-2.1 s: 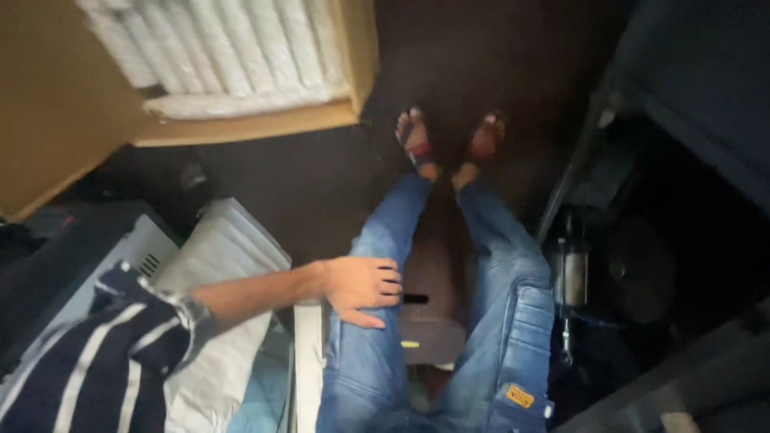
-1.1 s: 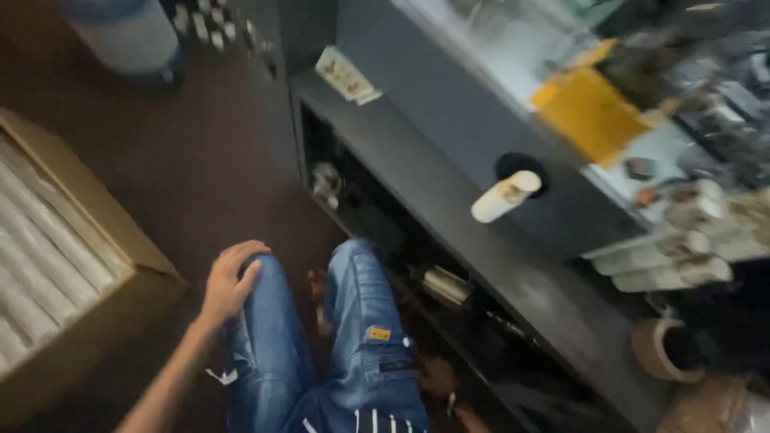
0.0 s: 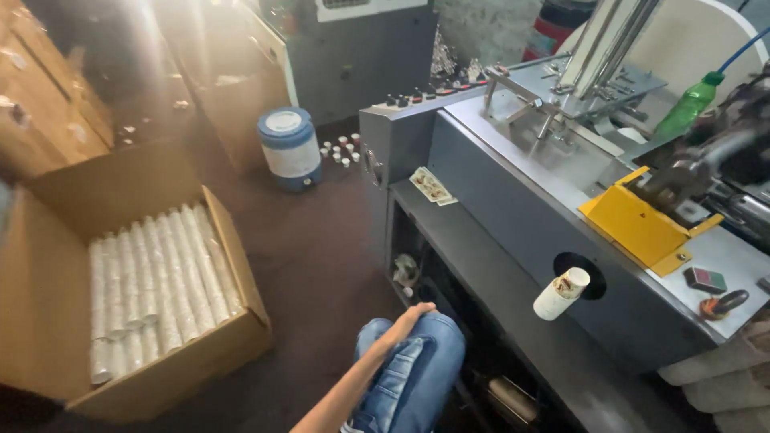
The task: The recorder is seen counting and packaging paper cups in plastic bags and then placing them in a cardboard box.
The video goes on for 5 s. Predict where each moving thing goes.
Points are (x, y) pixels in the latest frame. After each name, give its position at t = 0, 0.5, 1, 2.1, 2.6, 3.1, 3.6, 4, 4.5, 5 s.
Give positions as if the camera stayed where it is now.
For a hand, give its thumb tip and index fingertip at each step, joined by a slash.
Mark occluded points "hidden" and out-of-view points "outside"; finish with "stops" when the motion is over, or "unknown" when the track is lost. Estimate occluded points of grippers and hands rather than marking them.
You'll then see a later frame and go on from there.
long stack of paper cups: hidden hidden outside hidden hidden (437, 366) (591, 403) (568, 400) (520, 392) (519, 393)
stack of paper cups: hidden hidden hidden hidden hidden hidden hidden hidden (599, 313) (587, 289)
left hand: (426, 304)/(435, 320) (456, 336)/(465, 346) (497, 349)/(506, 357) (485, 320)/(498, 321) (492, 335)/(500, 333) (417, 277)/(432, 276) outside/(579, 412) outside/(553, 391) (516, 387)/(533, 368) (515, 387)/(532, 370)

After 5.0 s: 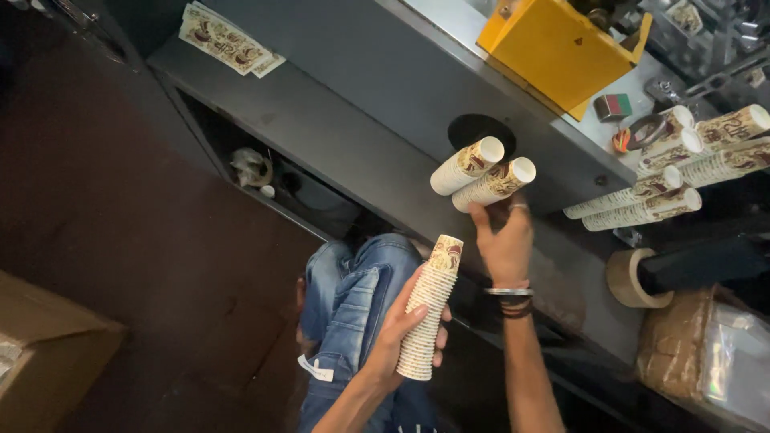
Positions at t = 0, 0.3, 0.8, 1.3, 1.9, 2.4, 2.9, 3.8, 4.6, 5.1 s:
long stack of paper cups: (430, 308) (433, 308) (439, 308) (439, 310) (444, 312) (442, 319) (453, 325) (565, 259) (543, 211) (543, 211)
stack of paper cups: (494, 184) (498, 187) (507, 203) (517, 191) stops
short stack of paper cups: hidden hidden hidden hidden hidden hidden hidden (447, 315) (453, 320) (738, 218)
left hand: (424, 306)/(428, 264) (426, 305)/(431, 264) (429, 305)/(434, 264) (422, 304)/(431, 267) (426, 307)/(433, 269) (426, 313)/(434, 273) (433, 312)/(446, 278) (438, 309)/(449, 306) (433, 305)/(455, 293) (436, 309)/(453, 299)
right hand: (472, 206)/(500, 188) (491, 185)/(526, 154) (492, 208)/(513, 195) (510, 241)/(540, 228) (482, 244)/(530, 223) (506, 218)/(542, 198) (505, 251)/(501, 232) (511, 278)/(524, 261) (490, 314)/(471, 288) (705, 208)/(757, 212)

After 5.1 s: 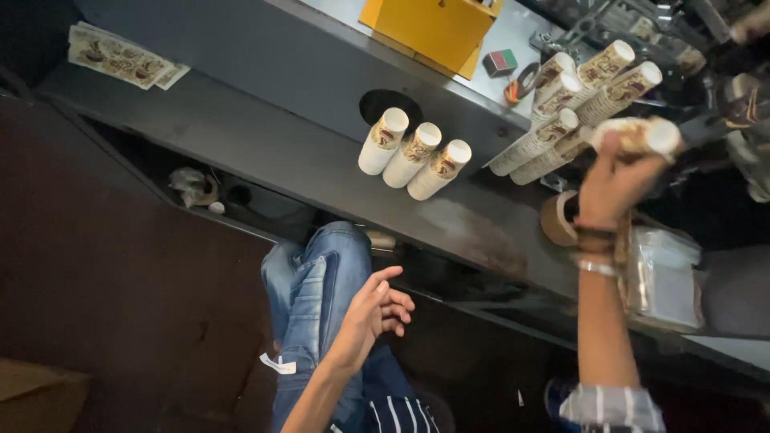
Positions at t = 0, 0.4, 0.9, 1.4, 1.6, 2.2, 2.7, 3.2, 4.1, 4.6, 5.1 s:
stack of paper cups: (550, 159) (562, 172) (492, 220) (435, 264) (472, 243) (475, 181) (465, 178) (464, 185) stops
stack of paper cups: (533, 143) (533, 143) (533, 143) (533, 143) (533, 143) (533, 143) (533, 143) (533, 143) (560, 139) (540, 202) (452, 267)
left hand: (381, 283)/(400, 271) (386, 286)/(404, 275) (389, 280)/(404, 266) (389, 284)/(410, 283) (393, 284)/(405, 287) (388, 285)/(407, 288) (380, 283)/(400, 288) (378, 282)/(404, 273) (379, 284)/(403, 278) (387, 285)/(408, 281) (401, 293)/(412, 279)
right hand: (607, 135)/(650, 129) (561, 162)/(612, 148) (445, 244)/(459, 224) (421, 285)/(422, 261) (445, 264)/(445, 243) (451, 198)/(476, 186) (477, 172)/(510, 138) (417, 291)/(427, 250) (553, 136)/(613, 126) (497, 218)/(537, 208) (474, 267)/(490, 237)

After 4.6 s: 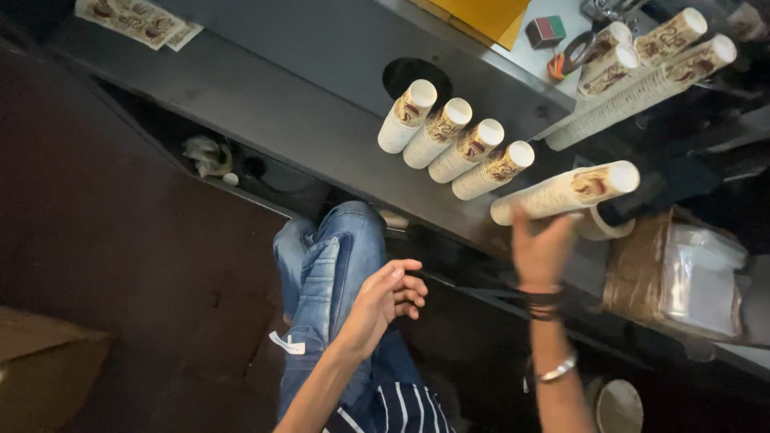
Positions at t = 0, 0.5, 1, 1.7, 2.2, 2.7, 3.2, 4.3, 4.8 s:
stack of paper cups: (565, 194) (469, 258) (549, 238) (523, 191) (506, 196) stops
short stack of paper cups: hidden hidden (423, 288) (421, 286) (414, 283) (463, 282) (547, 152) stops
left hand: (397, 270)/(418, 267) (411, 280)/(422, 266) (421, 292)/(425, 277) (421, 288)/(425, 273) (408, 283)/(421, 270) (377, 262)/(411, 257) (388, 274)/(411, 264) (395, 272)/(415, 270) (395, 274)/(414, 271)
right hand: (514, 207)/(557, 199) (489, 258)/(507, 227) (501, 260)/(514, 243) (513, 200)/(565, 173) (521, 239)/(564, 204) (426, 285)/(448, 257) (522, 207)/(556, 184) (506, 227)/(538, 223) (499, 225)/(543, 204)

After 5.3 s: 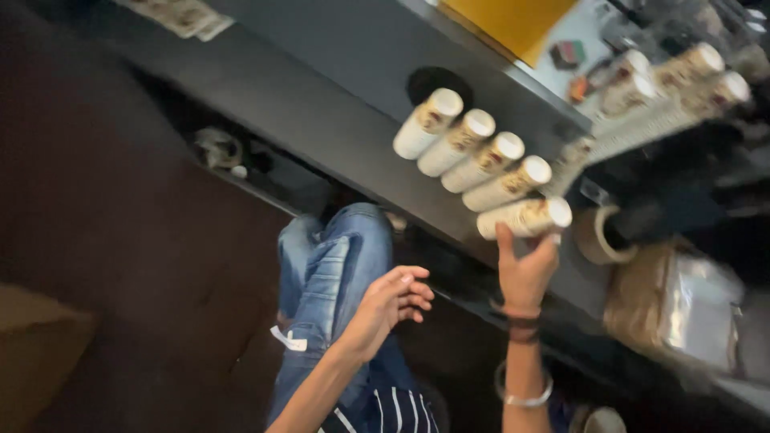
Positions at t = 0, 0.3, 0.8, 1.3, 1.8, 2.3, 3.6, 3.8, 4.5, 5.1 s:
stack of paper cups: (507, 185) (507, 185) (507, 185) (445, 193) (437, 175) stops
stack of paper cups: (525, 218) (452, 201) (412, 153) stops
short stack of paper cups: (568, 167) (568, 167) (568, 167) (568, 167) (568, 167) (595, 190) hidden hidden hidden hidden
long stack of paper cups: (626, 96) (626, 96) (626, 96) (626, 96) (626, 96) (626, 96) (550, 232) (514, 256) (465, 275) (426, 292)
stack of paper cups: hidden hidden hidden hidden hidden hidden hidden hidden (542, 218) (514, 180)
left hand: (404, 274)/(423, 272) (412, 278)/(429, 276) (409, 274)/(426, 271) (407, 278)/(425, 277) (405, 277)/(423, 276) (404, 277)/(421, 278) (400, 263)/(418, 258) (414, 272)/(432, 260) (450, 309)/(451, 259) (429, 287)/(433, 253)
right hand: (498, 225)/(533, 214) (435, 217)/(466, 205) (485, 197)/(541, 190) (437, 218)/(469, 200) (521, 201)/(548, 192) (563, 187)/(580, 178) (467, 259)/(490, 232) (573, 232)/(561, 203) (512, 240)/(512, 223) (491, 198)/(512, 180)

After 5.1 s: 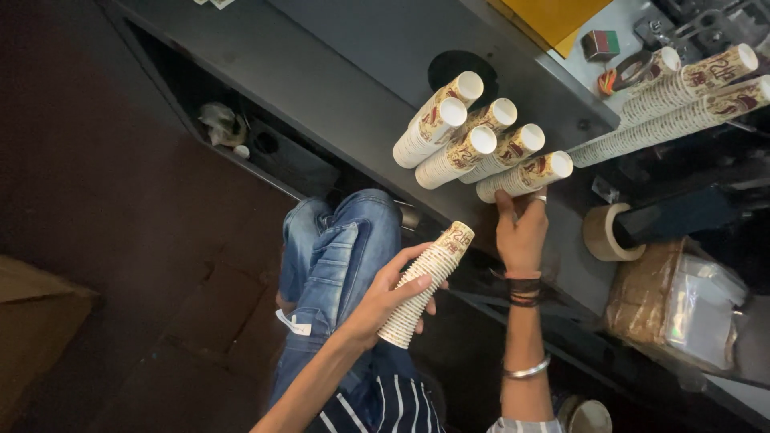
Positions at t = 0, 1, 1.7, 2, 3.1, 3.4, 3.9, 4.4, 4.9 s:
long stack of paper cups: (426, 284) (418, 276) (421, 275) (418, 281) (409, 276) (402, 273) (420, 286) (459, 260) (513, 214)
stack of paper cups: (525, 177) (498, 195) (498, 195) (498, 195) (498, 195) (496, 198) (485, 184) stops
left hand: (429, 280)/(436, 246) (421, 271)/(427, 242) (423, 268)/(430, 239) (421, 271)/(428, 244) (412, 268)/(421, 240) (399, 263)/(414, 235) (418, 274)/(431, 248) (422, 270)/(430, 265) (415, 269)/(427, 263)
right hand: (500, 194)/(523, 177) (574, 196)/(602, 170) (534, 214)/(565, 197) (569, 203)/(610, 184) (545, 205)/(592, 187) (469, 209)/(500, 194) (479, 245)/(481, 222) (446, 270)/(457, 248) (485, 224)/(508, 226)

